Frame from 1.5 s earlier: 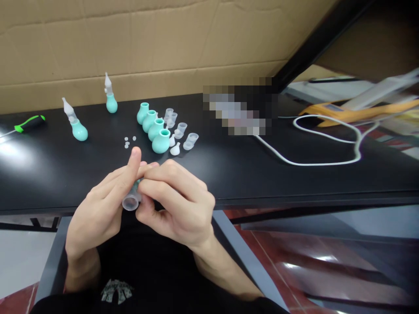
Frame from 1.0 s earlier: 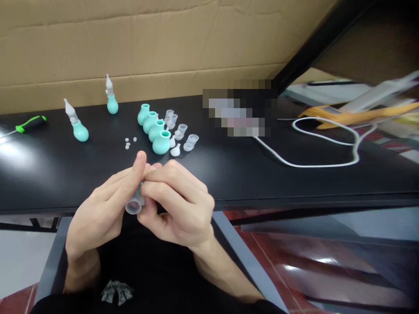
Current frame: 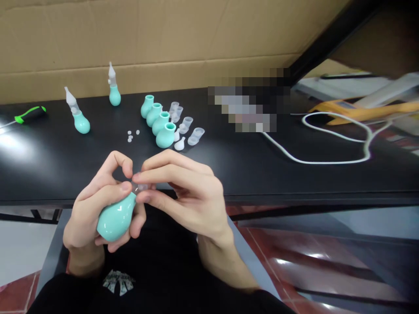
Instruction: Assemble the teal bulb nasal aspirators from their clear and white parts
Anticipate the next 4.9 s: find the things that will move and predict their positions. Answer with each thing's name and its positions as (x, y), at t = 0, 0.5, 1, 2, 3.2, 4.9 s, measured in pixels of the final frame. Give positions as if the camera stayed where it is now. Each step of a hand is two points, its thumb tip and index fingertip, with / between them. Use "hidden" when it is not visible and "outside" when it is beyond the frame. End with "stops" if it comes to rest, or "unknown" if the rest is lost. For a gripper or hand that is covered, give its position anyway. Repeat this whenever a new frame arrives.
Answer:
teal rubber bulb: (116, 219) (115, 225) (108, 217) (111, 208) (105, 198) (92, 175)
clear plastic connector tube: (136, 188) (139, 193) (138, 188) (145, 188) (146, 181) (85, 148)
small white valve cap: (123, 178) (133, 184) (143, 190) (148, 190) (143, 177) (88, 148)
left hand: (130, 181)/(124, 180) (138, 188)/(126, 189) (131, 181)/(124, 181) (136, 183)/(132, 178) (119, 164)/(132, 172) (86, 155)/(89, 139)
right hand: (131, 200)/(133, 190) (138, 196)/(138, 199) (140, 195)/(136, 192) (147, 186)/(145, 186) (149, 189)/(149, 180) (273, 111)/(262, 120)

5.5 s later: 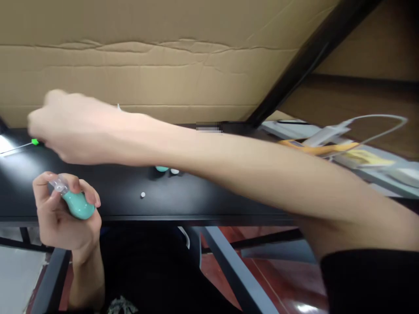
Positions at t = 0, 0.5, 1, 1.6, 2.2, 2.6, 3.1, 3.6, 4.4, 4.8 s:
teal rubber bulb: (80, 205) (68, 210) (98, 196) (115, 198) (117, 199) (118, 199) (123, 202) (115, 189) (117, 188) (120, 187)
clear plastic connector tube: (60, 186) (42, 195) (91, 174) (107, 179) (107, 178) (108, 178) (111, 180) (103, 180) stops
green and black screwdriver: (35, 141) (80, 146) (172, 154) (170, 216) (167, 215) (159, 219) (154, 218) (155, 223) (154, 225) (153, 225)
small white valve cap: (60, 188) (41, 198) (94, 175) (111, 180) (111, 179) (111, 178) (115, 180) (106, 182) stops
left hand: (69, 183)/(60, 182) (45, 199)/(40, 196) (90, 177)/(91, 172) (119, 183)/(114, 174) (121, 178)/(114, 173) (119, 178)/(114, 173) (128, 181)/(119, 176) (113, 179)/(105, 179) (116, 179)/(100, 184) (124, 184)/(104, 187)

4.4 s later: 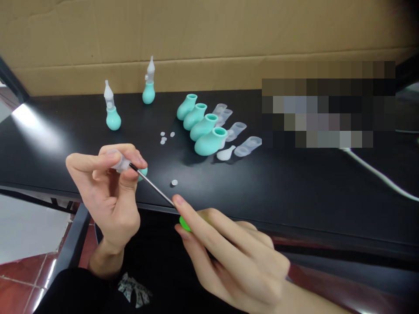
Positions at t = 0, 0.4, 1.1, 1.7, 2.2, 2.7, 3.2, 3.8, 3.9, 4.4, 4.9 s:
teal rubber bulb: (141, 173) (146, 172) (177, 183) (160, 162) (164, 162) (161, 165) (160, 164) (160, 164) (160, 165) (164, 168) (169, 171)
clear plastic connector tube: (120, 162) (120, 163) (149, 173) (140, 184) (144, 187) (143, 195) (144, 200) (145, 200) (147, 201) (157, 201) (144, 164)
green and black screwdriver: (186, 223) (183, 221) (268, 199) (200, 169) (206, 167) (201, 169) (204, 167) (202, 168) (204, 168) (210, 164) (195, 188)
small white valve cap: (125, 165) (124, 165) (160, 179) (153, 186) (158, 188) (156, 197) (160, 201) (160, 203) (162, 204) (172, 203) (155, 167)
left hand: (140, 159)/(118, 166) (153, 168)/(124, 171) (181, 186)/(163, 183) (163, 187)/(151, 195) (169, 190)/(152, 206) (167, 194)/(142, 212) (168, 199)/(137, 218) (173, 205)/(139, 219) (172, 205)/(145, 220) (188, 204)/(153, 220) (163, 169)/(151, 176)
right hand: (186, 218)/(167, 201) (185, 217)/(168, 203) (202, 196)/(230, 209) (145, 193)/(179, 173) (162, 194)/(180, 176) (157, 222)/(176, 181) (165, 223)/(169, 178) (166, 231)/(174, 180) (168, 235)/(176, 177) (167, 215)/(183, 178) (153, 183)/(135, 161)

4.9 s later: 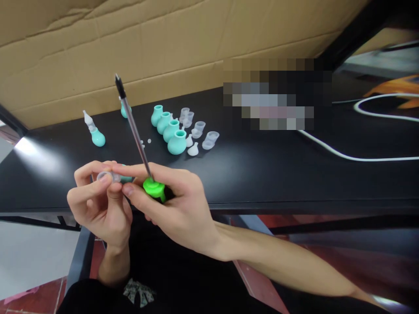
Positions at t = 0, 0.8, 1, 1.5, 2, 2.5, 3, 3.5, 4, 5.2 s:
teal rubber bulb: (126, 179) (128, 171) (129, 173) (133, 177) (137, 182) (140, 185) (142, 200) (137, 190) (141, 204) (126, 195)
clear plastic connector tube: (108, 177) (116, 171) (116, 173) (120, 171) (126, 173) (129, 174) (137, 171) (117, 172) (152, 190) (129, 185)
green and black screwdriver: (154, 188) (156, 188) (156, 184) (157, 188) (169, 175) (168, 173) (168, 167) (211, 151) (182, 158) (183, 161)
small white valve cap: (117, 178) (122, 170) (120, 170) (125, 170) (130, 171) (133, 171) (145, 169) (178, 163) hidden hidden
left hand: (122, 178)/(114, 185) (129, 171)/(122, 177) (129, 170)/(118, 174) (133, 168)/(130, 174) (142, 178)/(124, 171) (143, 177)/(125, 165) (147, 179)/(125, 158) (149, 193)/(109, 167) (161, 186)/(170, 174) (148, 176)/(148, 179)
right hand: (124, 189)/(108, 175) (128, 186)/(121, 178) (125, 186)/(125, 166) (131, 182)/(128, 180) (139, 175)/(137, 180) (141, 167)/(142, 177) (152, 168)/(157, 177) (175, 165)/(187, 175) (161, 182)/(167, 181) (138, 183)/(155, 176)

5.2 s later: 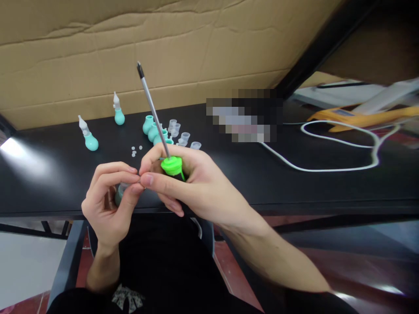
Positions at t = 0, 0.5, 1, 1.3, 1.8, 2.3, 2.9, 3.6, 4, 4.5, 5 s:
teal rubber bulb: (120, 197) (118, 192) (118, 194) (129, 202) (127, 202) (130, 200) (114, 199) (118, 199) (122, 199) (115, 196) (109, 193)
clear plastic connector tube: (122, 188) (121, 186) (120, 184) hidden hidden hidden hidden hidden hidden hidden (101, 175)
green and black screwdriver: (172, 166) (167, 168) (164, 168) (161, 167) (159, 170) (164, 167) (206, 72) (166, 111) (162, 116) stops
left hand: (141, 180)/(140, 182) (134, 175)/(138, 175) (131, 173)/(135, 178) (131, 174)/(133, 181) (133, 169)/(131, 183) (133, 170)/(136, 177) (105, 167)/(114, 181) (114, 165)/(119, 176) (120, 166)/(125, 173) (107, 161)/(115, 169) (95, 165)/(95, 166)
right hand: (132, 185)/(147, 179) (126, 178)/(144, 182) (129, 173)/(142, 180) (126, 174)/(144, 181) (132, 175)/(143, 181) (134, 170)/(143, 177) (174, 80)/(208, 71) (165, 118)/(163, 111) (164, 100)/(160, 99) (109, 164)/(108, 169) (148, 182)/(150, 191)

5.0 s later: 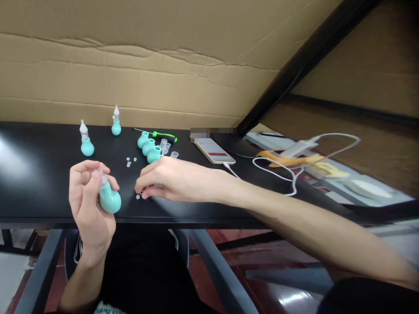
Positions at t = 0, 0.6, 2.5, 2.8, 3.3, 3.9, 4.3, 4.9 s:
teal rubber bulb: (110, 199) (110, 199) hidden (121, 210) (132, 187) (144, 189) (147, 192) (156, 186)
clear plastic connector tube: (103, 180) (100, 178) (132, 196) (155, 159) (191, 161) (192, 174) (188, 172) (186, 175)
right hand: (142, 192)/(143, 201) (140, 163)/(138, 166) (119, 190)/(133, 202) (143, 147)/(154, 161) (171, 161)/(182, 165) (186, 175)/(195, 172) (186, 178)/(192, 169) (181, 168)/(194, 162)

